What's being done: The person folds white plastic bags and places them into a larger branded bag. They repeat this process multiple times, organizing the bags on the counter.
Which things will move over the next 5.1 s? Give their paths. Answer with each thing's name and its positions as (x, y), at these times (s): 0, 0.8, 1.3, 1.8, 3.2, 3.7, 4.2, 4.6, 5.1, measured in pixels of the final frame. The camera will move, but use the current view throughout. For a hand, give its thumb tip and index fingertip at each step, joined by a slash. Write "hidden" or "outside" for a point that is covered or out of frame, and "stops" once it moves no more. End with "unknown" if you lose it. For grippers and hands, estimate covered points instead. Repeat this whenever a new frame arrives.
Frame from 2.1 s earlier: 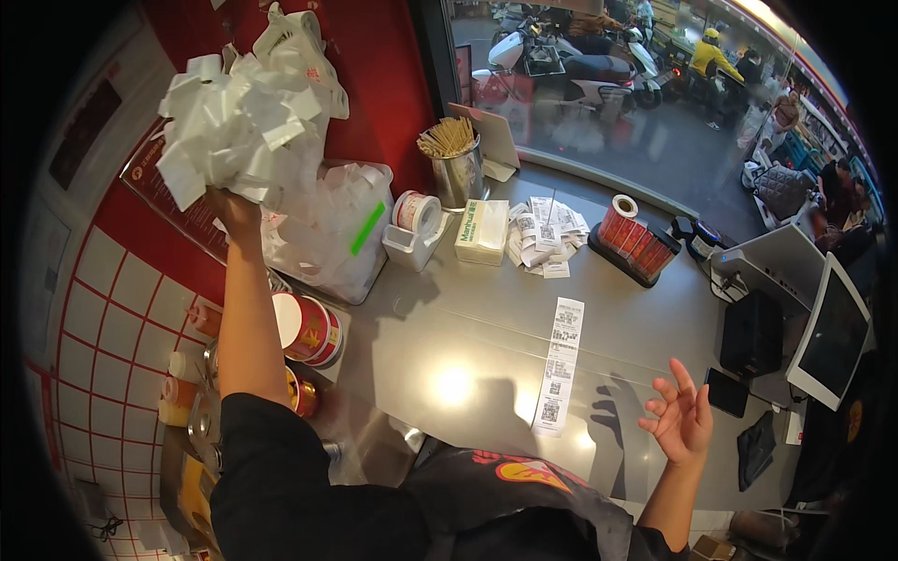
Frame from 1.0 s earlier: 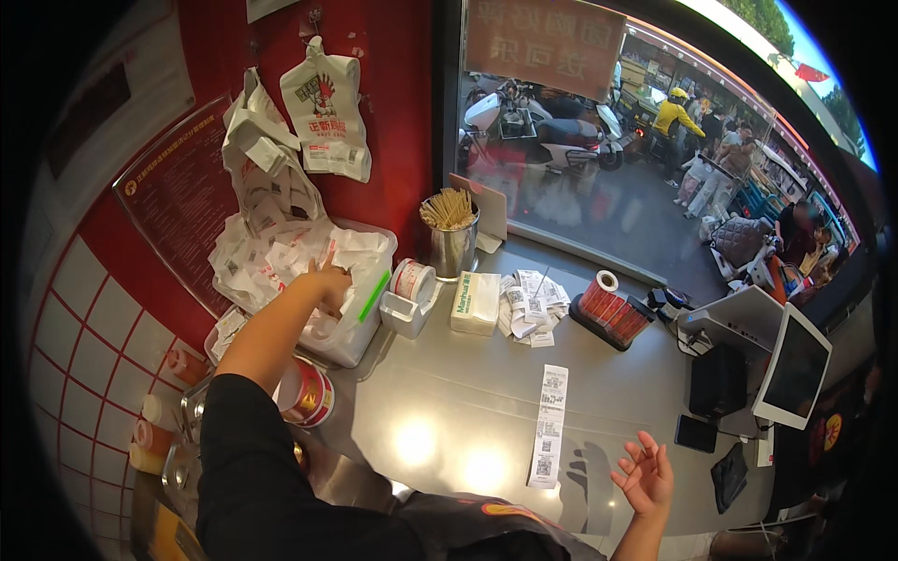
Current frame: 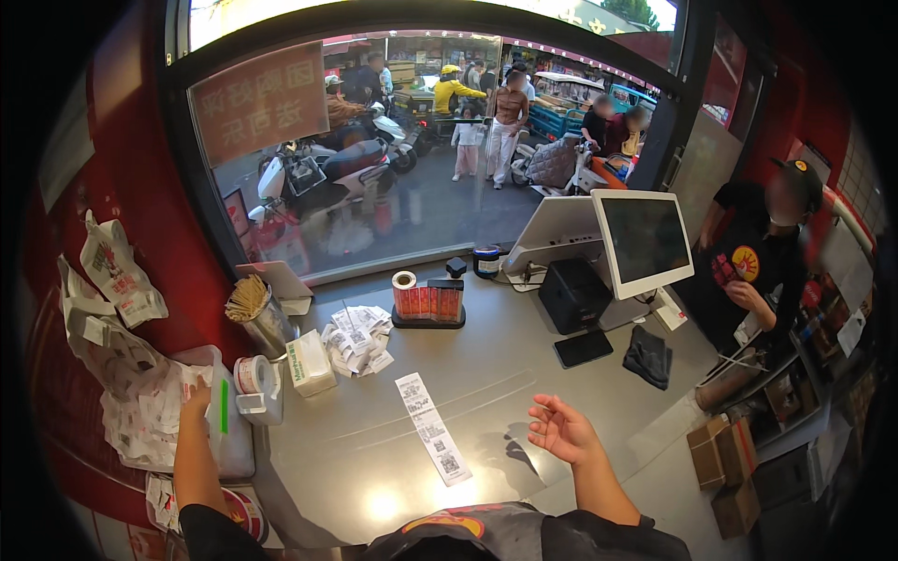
bunch of white plastic bags: (157, 410) (183, 400) stops
stack of small printed plastic bags: (121, 273) (126, 273) (101, 253) hidden (545, 410) (535, 413) (544, 429) (548, 432) (555, 426)
left hand: (211, 396)/(206, 378) (169, 305)/(144, 305) (77, 275)/(75, 271) unknown
right hand: (557, 399)/(537, 399) (582, 387)/(572, 389) (579, 391)/(569, 393) (582, 400)/(570, 401) (641, 368)/(646, 367) (570, 416)/(582, 413) (565, 428)/(578, 420) (565, 420)/(569, 400) (566, 425)/(575, 422)

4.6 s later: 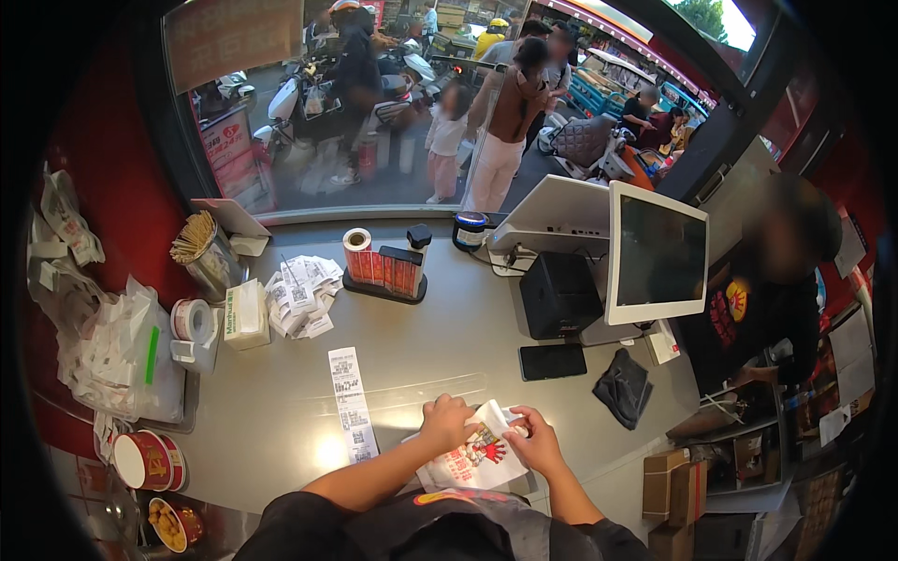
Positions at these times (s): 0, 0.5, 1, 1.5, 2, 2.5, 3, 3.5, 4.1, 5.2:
stack of small printed plastic bags: (474, 456) (484, 452) (495, 450) (488, 451) (507, 461) (507, 461) (507, 461) (507, 461) (507, 461) (481, 448)
small printed white plastic bag: hidden hidden hidden (578, 411) (507, 414) (457, 375) (462, 381) (467, 392) (487, 398) (457, 382)
left hand: (478, 431)/(472, 412) (484, 422)/(481, 412) (467, 423)/(460, 420) (475, 401)/(467, 390) (483, 404)/(478, 411) (399, 357)/(409, 367) (406, 365)/(418, 376) (423, 366)/(422, 377) (428, 363)/(422, 360) (423, 446)/(421, 417)
right hand: (505, 436)/(515, 414) (504, 441)/(517, 438) (521, 435)/(519, 435) (571, 425)/(568, 413) (509, 415)/(496, 405) (533, 389)/(520, 393) (506, 385)/(502, 383) (490, 394)/(486, 389) (508, 382)/(488, 375) (496, 431)/(505, 433)

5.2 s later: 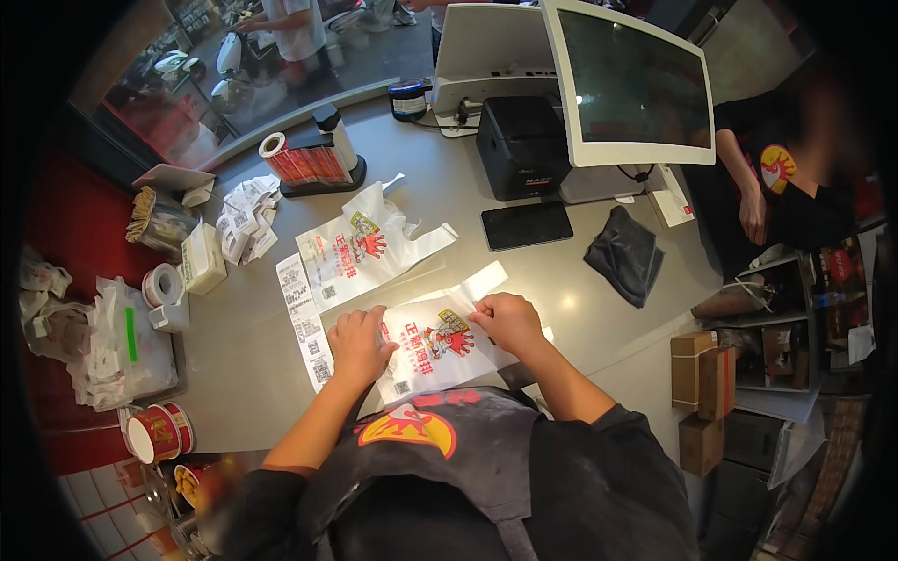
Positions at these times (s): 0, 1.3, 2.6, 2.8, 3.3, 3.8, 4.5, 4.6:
stack of small printed plastic bags: (435, 341) (407, 373) (407, 373) (407, 373) (411, 341) (398, 361) stops
small printed white plastic bag: hidden (403, 298) (386, 225) stops
small printed white plastic bag: hidden hidden (423, 306) (422, 311) (298, 253) (325, 239) stops
small printed white plastic bag: hidden hidden hidden hidden hidden (429, 318) (400, 301) (380, 289)
left hand: (390, 345)/(382, 313) (322, 277)/(333, 280) (452, 335)/(448, 328) (395, 305)/(400, 305) (255, 255)/(258, 252) (290, 246)/(281, 240) (355, 298)/(367, 289) (317, 294)/(330, 282)
right hand: (469, 317)/(481, 319) (466, 289)/(479, 283) (441, 318)/(440, 321) (454, 296)/(447, 299) (456, 311)/(473, 298) (467, 303)/(472, 302) (476, 282)/(456, 288) (481, 276)/(466, 282)

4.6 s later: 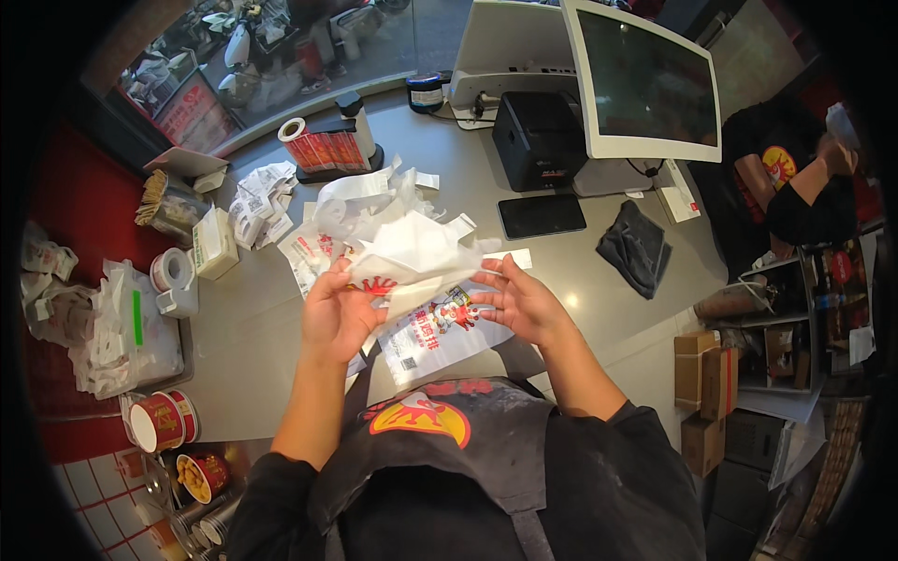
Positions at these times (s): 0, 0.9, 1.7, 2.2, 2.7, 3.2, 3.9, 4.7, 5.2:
stack of small printed plastic bags: (435, 330) (435, 330) (449, 311) (445, 308) (434, 293) (311, 250) (291, 194) (303, 190) (281, 202)
small printed white plastic bag: (413, 241) (413, 241) (413, 241) (413, 241) (413, 241) (413, 241) (413, 241) (393, 230) (401, 238)
small printed white plastic bag: (390, 201) (390, 201) (390, 201) (390, 201) (390, 201) (390, 201) (390, 201) (357, 170) (379, 190)
small printed white plastic bag: (354, 203) (354, 203) (354, 203) (354, 203) (354, 203) (354, 203) (354, 203) (354, 203) (325, 201)
small printed white plastic bag: (414, 261) (276, 205) stops
small printed white plastic bag: hidden (455, 294) (259, 256) (288, 220) (288, 220) (288, 220) (266, 217) (296, 202) (276, 205)
left hand: (339, 272)/(353, 261) (334, 242)/(325, 235) (217, 242)/(228, 227) (380, 239)/(369, 222) (427, 302)/(423, 302) (321, 314)/(282, 252) (313, 255)/(290, 218) (338, 237)/(301, 209) (298, 250)/(287, 231)
right hand: (501, 261)/(484, 268) (487, 290)/(494, 287) (504, 267)/(513, 261) (480, 295)/(486, 295) (463, 287)/(458, 293) (356, 245)/(336, 251) (337, 250)/(345, 216) (426, 247)/(439, 219) (411, 247)/(419, 240)

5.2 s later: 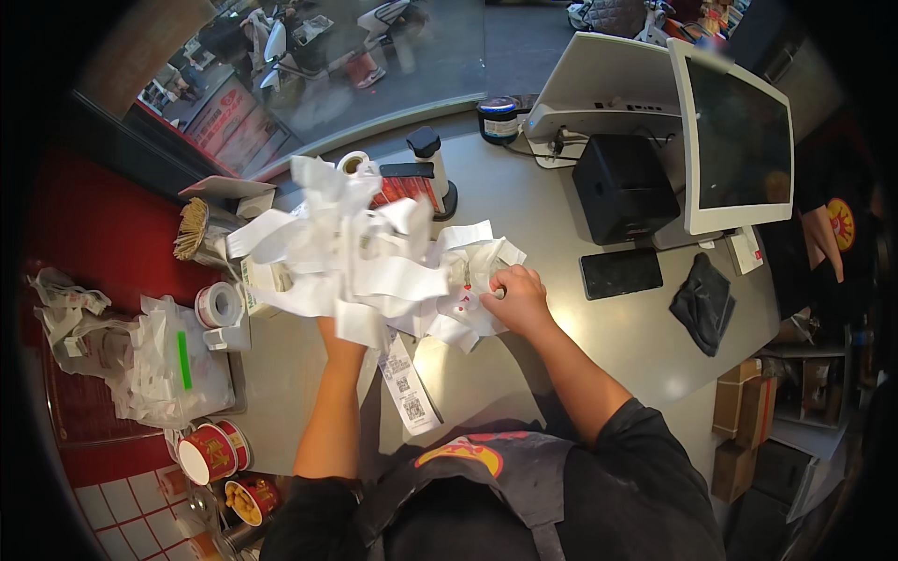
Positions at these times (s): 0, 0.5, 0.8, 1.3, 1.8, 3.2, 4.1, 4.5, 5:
stack of small printed plastic bags: (344, 252) (428, 304) (252, 313) (117, 337) (155, 362) (149, 367) stops
small printed white plastic bag: (474, 288) (439, 286) (306, 315) (122, 338) hidden hidden hidden hidden hidden
small printed white plastic bag: (474, 273) (443, 276) (295, 304) (122, 333) hidden hidden hidden hidden hidden
small printed white plastic bag: (437, 271) (430, 294) (258, 315) (113, 343) hidden hidden hidden hidden hidden
small printed white plastic bag: (349, 274) (349, 274) (349, 274) (349, 274) (349, 274) (144, 359) (171, 319) (171, 333) (161, 346)
small printed white plastic bag: (337, 252) (425, 305) (248, 322) (112, 344) hidden hidden hidden hidden hidden
left hand: (363, 300)/(350, 279) (438, 327)/(430, 290) (248, 364)/(244, 325) (144, 370)/(142, 368) (196, 377)/(190, 353) (163, 358)/(165, 363) (179, 338)/(171, 321) (189, 368)/(179, 360) (85, 357)/(82, 353)
right hand: (485, 298)/(493, 289) (469, 277)/(434, 278) (546, 293)/(485, 289) (605, 345)/(568, 334) (544, 358)/(515, 348) (354, 427)/(333, 391) (421, 405)/(416, 388) (423, 401)/(419, 384) (431, 393)/(429, 373)

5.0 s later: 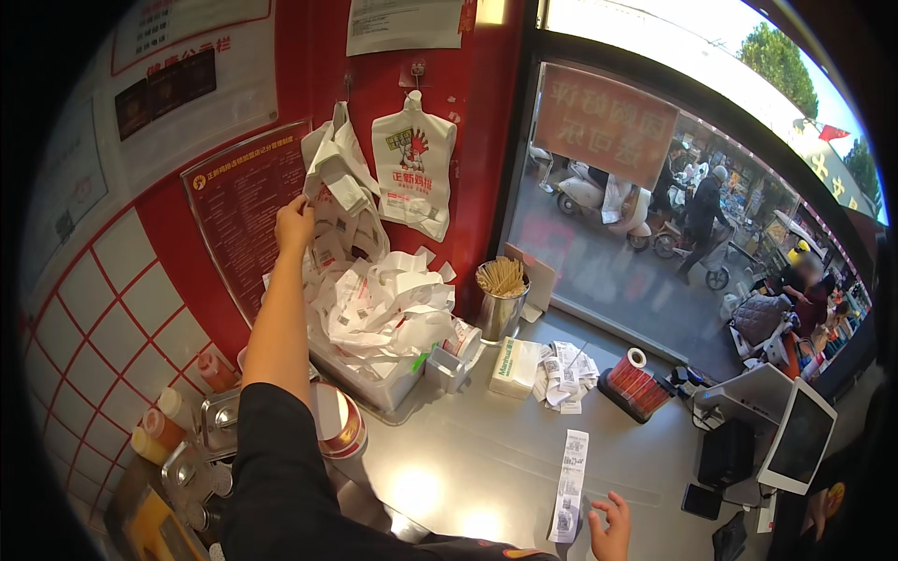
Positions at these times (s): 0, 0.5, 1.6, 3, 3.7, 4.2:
large branded white plastic bags: (334, 171) (280, 143) (600, 468) (620, 531) (616, 523) (602, 517)
left hand: (310, 204)/(305, 196) (247, 92)/(249, 91) (655, 520)/(667, 508) (547, 511)/(547, 489) (573, 512)/(589, 495) outside/(632, 560)
right hand: (592, 516)/(599, 503) (583, 516)/(588, 505) (656, 519)/(682, 490) (721, 538)/(734, 538) (734, 512)/(731, 511) (644, 526)/(651, 529)

